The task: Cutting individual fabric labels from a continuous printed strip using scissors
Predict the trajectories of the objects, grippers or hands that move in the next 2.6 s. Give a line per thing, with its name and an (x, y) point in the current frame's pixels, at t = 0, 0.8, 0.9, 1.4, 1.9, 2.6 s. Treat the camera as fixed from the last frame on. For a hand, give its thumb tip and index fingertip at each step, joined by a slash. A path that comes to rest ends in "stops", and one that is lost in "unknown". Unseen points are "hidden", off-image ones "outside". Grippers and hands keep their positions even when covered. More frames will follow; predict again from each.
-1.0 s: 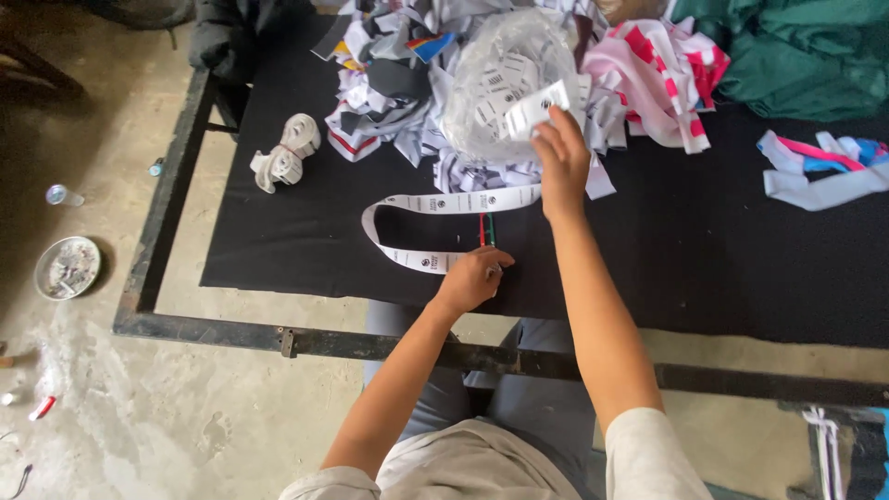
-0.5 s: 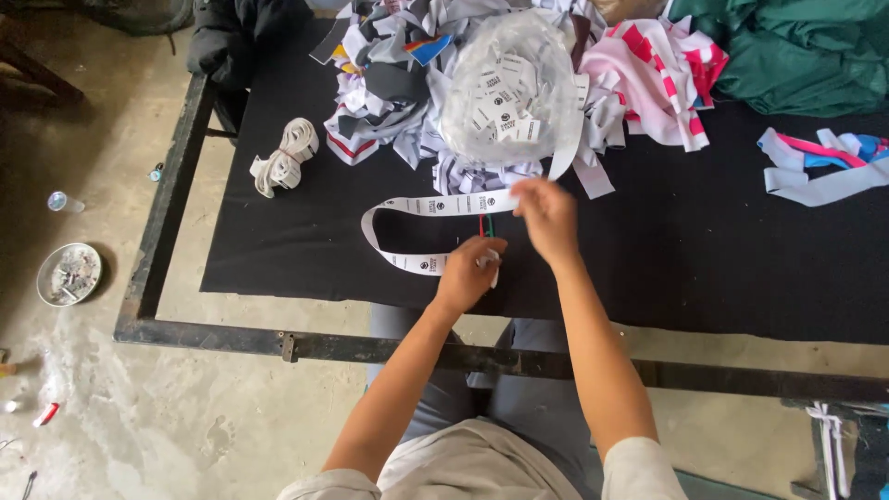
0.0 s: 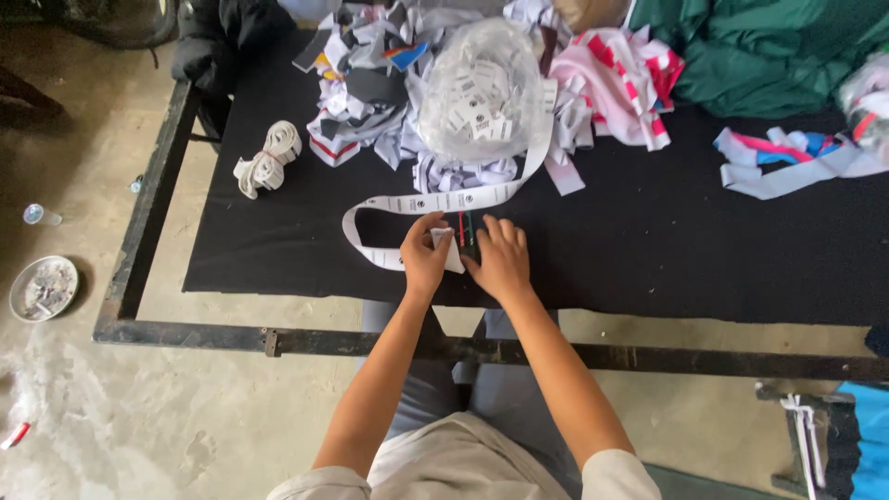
red and green thread snips: (465, 232) (548, 233) (549, 237) (547, 228) (540, 227) (531, 227)
left hand: (449, 233)/(442, 215) (457, 232)/(450, 212) (458, 233)/(451, 213) (458, 233)/(452, 214) (460, 235)/(454, 214) (471, 238)/(467, 217)
right hand: (462, 258)/(479, 235) (565, 214)/(569, 215) (569, 213)/(571, 213) (537, 213)/(538, 210) (540, 215)/(533, 207) (520, 218)/(542, 192)

